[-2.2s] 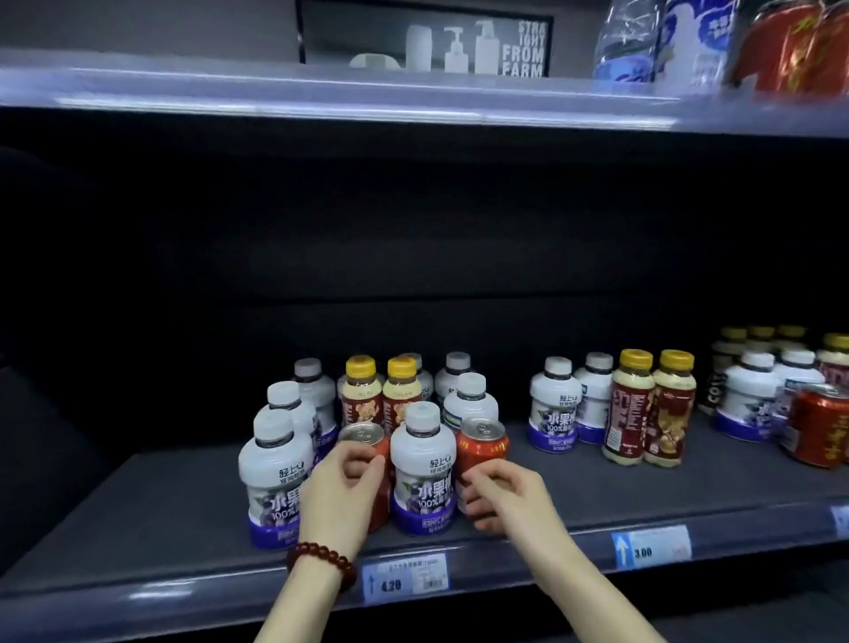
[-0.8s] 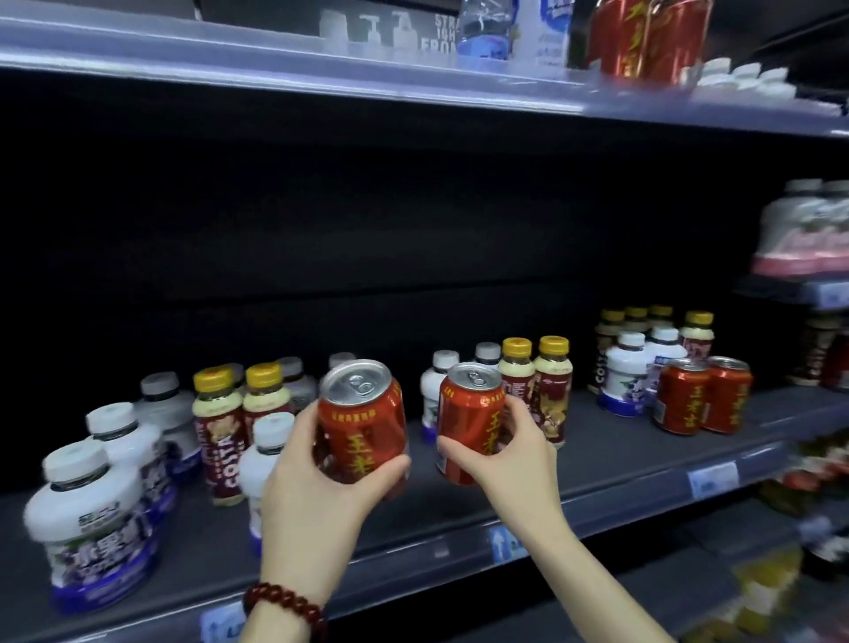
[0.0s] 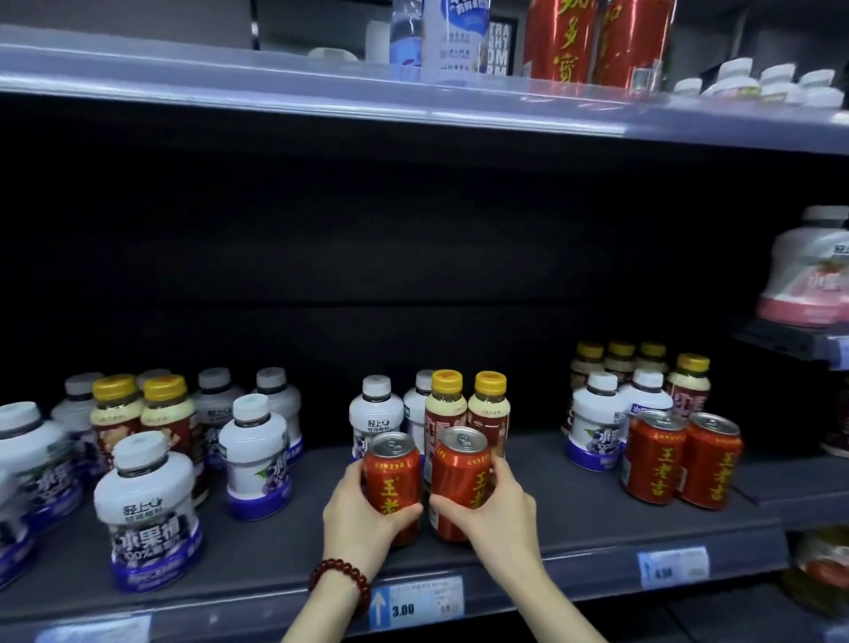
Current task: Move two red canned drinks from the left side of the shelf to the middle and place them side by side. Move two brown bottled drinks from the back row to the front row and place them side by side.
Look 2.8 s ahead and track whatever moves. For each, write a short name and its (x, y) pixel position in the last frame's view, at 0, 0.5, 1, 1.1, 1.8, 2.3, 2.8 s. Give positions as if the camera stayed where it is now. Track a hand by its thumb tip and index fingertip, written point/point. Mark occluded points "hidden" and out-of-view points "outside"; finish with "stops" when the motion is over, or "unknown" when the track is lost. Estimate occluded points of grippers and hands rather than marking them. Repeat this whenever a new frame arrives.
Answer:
brown Costa coffee bottle with yellow cap: (444, 418) (444, 418) (444, 418) (444, 418) (444, 411) (485, 369) (618, 431)
brown Costa coffee bottle with yellow cap: (488, 419) (488, 419) (488, 419) (488, 419) (486, 425) (549, 407) (668, 435)
left hand: (426, 510)/(384, 463) (429, 516)/(385, 459) (421, 484)/(374, 437) (415, 444)/(374, 406) (471, 420)/(444, 393) (515, 368)/(489, 331) (654, 418)/(623, 381)
right hand: (429, 501)/(464, 454) (423, 511)/(465, 460) (445, 497)/(476, 458) (479, 470)/(491, 452) (467, 451)/(493, 425) (527, 423)/(559, 393) (651, 453)/(674, 416)

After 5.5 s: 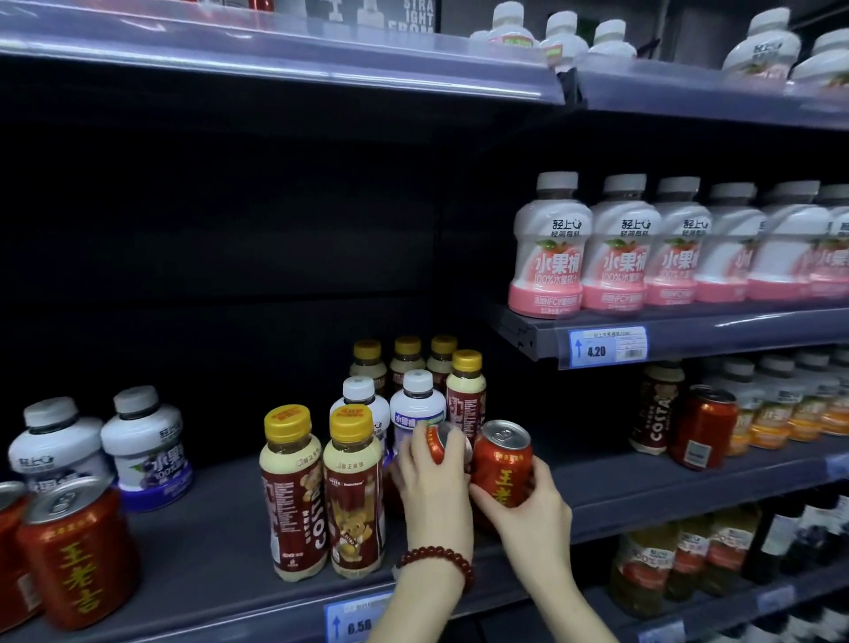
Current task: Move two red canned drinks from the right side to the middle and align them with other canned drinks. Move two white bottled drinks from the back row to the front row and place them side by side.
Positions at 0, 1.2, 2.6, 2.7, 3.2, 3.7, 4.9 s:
red drink can: (448, 457) outside outside outside stops
red drink can: (501, 473) (61, 599) (143, 536) (135, 544) stops
white and purple juice bottle: (60, 453) (60, 453) (60, 453) (60, 453) (60, 453) (59, 453) outside
white and purple juice bottle: (146, 448) (146, 448) (146, 448) (146, 448) (146, 448) (140, 444) outside
left hand: (462, 469)/(449, 431) outside outside outside outside (45, 427)/(45, 398) outside
right hand: (465, 489)/(507, 451) outside/(55, 559) (55, 551)/(167, 461) (32, 510)/(95, 436) (54, 412)/(99, 396) (107, 414)/(167, 408) outside

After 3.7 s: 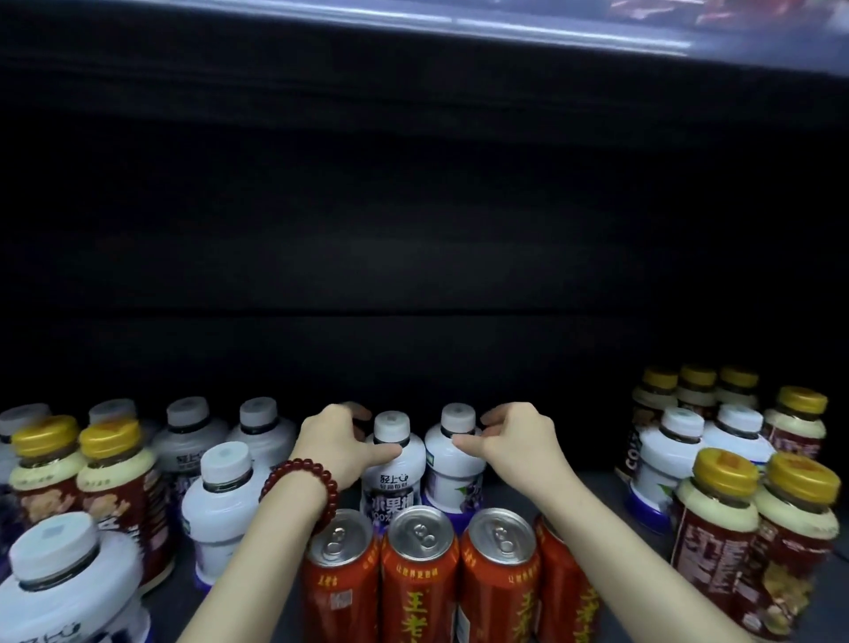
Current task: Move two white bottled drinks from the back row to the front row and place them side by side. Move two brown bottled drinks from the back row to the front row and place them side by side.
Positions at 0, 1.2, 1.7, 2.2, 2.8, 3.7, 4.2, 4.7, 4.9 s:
white and purple juice bottle: (393, 469) (150, 415) outside outside outside outside stops
white and purple juice bottle: (455, 464) (338, 358) (130, 538) (183, 593) (185, 618) (178, 633) stops
brown Costa coffee bottle with yellow cap: (50, 477) (50, 477) (50, 477) (50, 477) (50, 477) (49, 484) (31, 457) outside (113, 454)
brown Costa coffee bottle with yellow cap: (126, 501) (126, 501) (126, 501) (126, 501) (126, 501) (124, 471) (120, 453) (133, 356) (416, 448)
left hand: (400, 444)/(369, 409) (156, 362)/(130, 319) outside outside outside (51, 472)/(37, 465) (47, 449)/(25, 429) outside (133, 446)/(97, 317)
right hand: (458, 435)/(492, 430) (343, 303)/(361, 274) (87, 464)/(114, 436) (132, 534)/(170, 488) (146, 569)/(175, 501) (70, 466)/(125, 438) (44, 462)/(96, 454) outside/(99, 266) (320, 391)/(425, 335)

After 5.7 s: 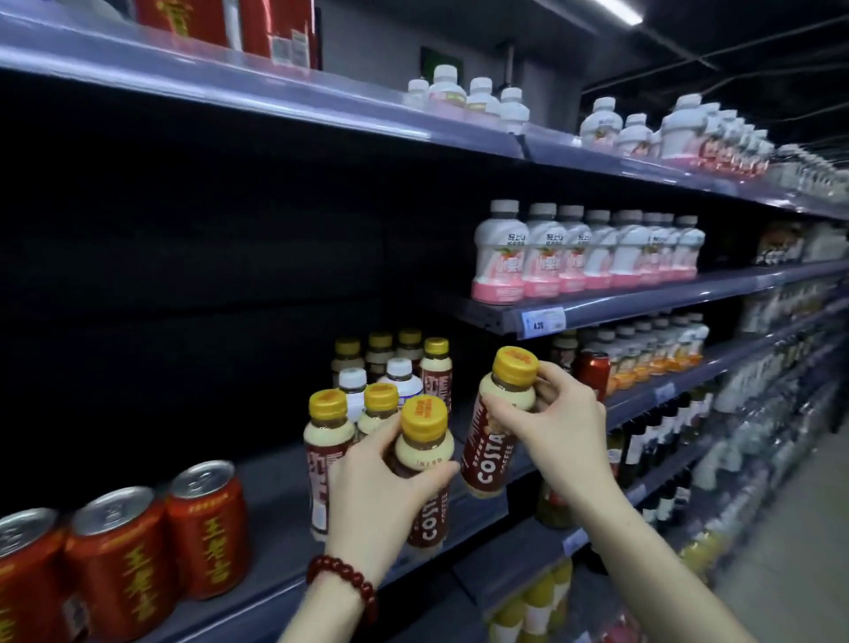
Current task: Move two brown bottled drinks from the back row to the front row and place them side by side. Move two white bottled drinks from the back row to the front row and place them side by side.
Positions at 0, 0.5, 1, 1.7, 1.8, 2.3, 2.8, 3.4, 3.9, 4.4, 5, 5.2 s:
brown Costa coffee bottle with yellow cap: (424, 471) (457, 417) (445, 415) (440, 425) (440, 425) (440, 425) (440, 425) (440, 425) (440, 425) (440, 425) (440, 425) hidden
brown Costa coffee bottle with yellow cap: (499, 423) (491, 404) (476, 420) (473, 427) (473, 427) (473, 427) (473, 427) (473, 427) (473, 427) (473, 427) hidden hidden
white and purple juice bottle: (352, 391) (352, 391) (352, 391) (352, 391) (352, 392) (352, 396) (346, 406) (341, 413) (339, 378) (300, 270) outside outside
white and purple juice bottle: (399, 381) (399, 381) (399, 381) (399, 381) (399, 381) (401, 395) (394, 405) (395, 408) (401, 355) (397, 272) (115, 451) outside
left hand: (462, 466)/(443, 418) (476, 409)/(446, 368) (459, 401)/(439, 365) (487, 361)/(459, 325) (460, 353)/(449, 342) (372, 360)/(344, 346) (374, 387)/(353, 358) (365, 406)/(350, 381) (362, 340)/(346, 325) (329, 219)/(300, 175) outside unknown
right hand: (482, 396)/(499, 375) (477, 383)/(486, 359) (468, 404)/(467, 373) (480, 357)/(467, 350) (467, 349)/(457, 347) (401, 344)/(407, 345) (396, 376)/(400, 359) (400, 383)/(400, 363) (412, 317)/(406, 303) (426, 229)/(415, 195) (65, 357)/(22, 300) outside

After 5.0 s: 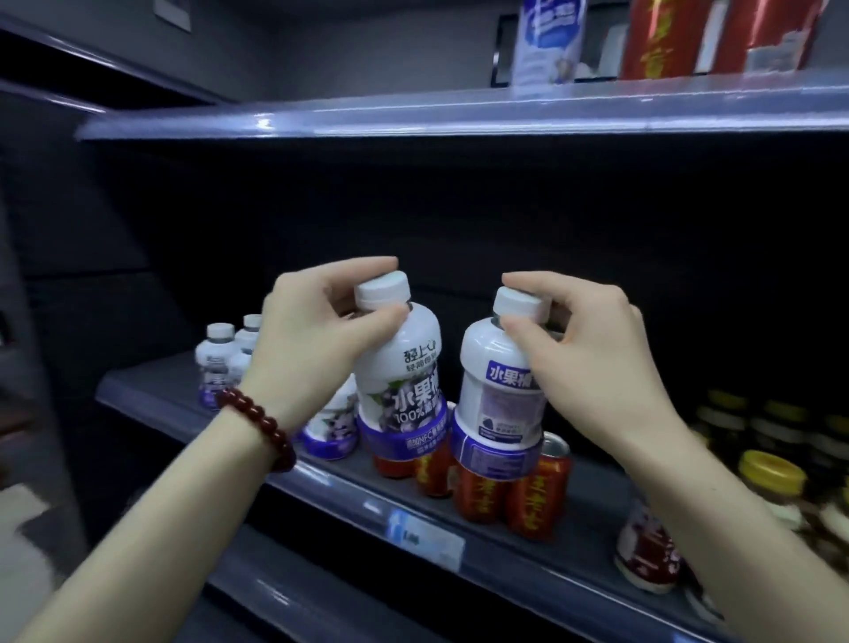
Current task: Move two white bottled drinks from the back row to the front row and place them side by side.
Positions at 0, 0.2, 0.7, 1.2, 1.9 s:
white and purple juice bottle: (397, 369) (277, 367) (215, 304) (282, 284) (288, 347)
white and purple juice bottle: (504, 384) (355, 379) (266, 306) (312, 285) (300, 340)
left hand: (400, 309)/(396, 259) (279, 314)/(278, 267) (210, 267)/(205, 235) (283, 259)/(289, 238) (286, 335)/(313, 324)
right hand: (509, 311)/(501, 273) (381, 314)/(382, 281) (291, 265)/(295, 241) (333, 258)/(340, 240) (315, 331)/(323, 331)

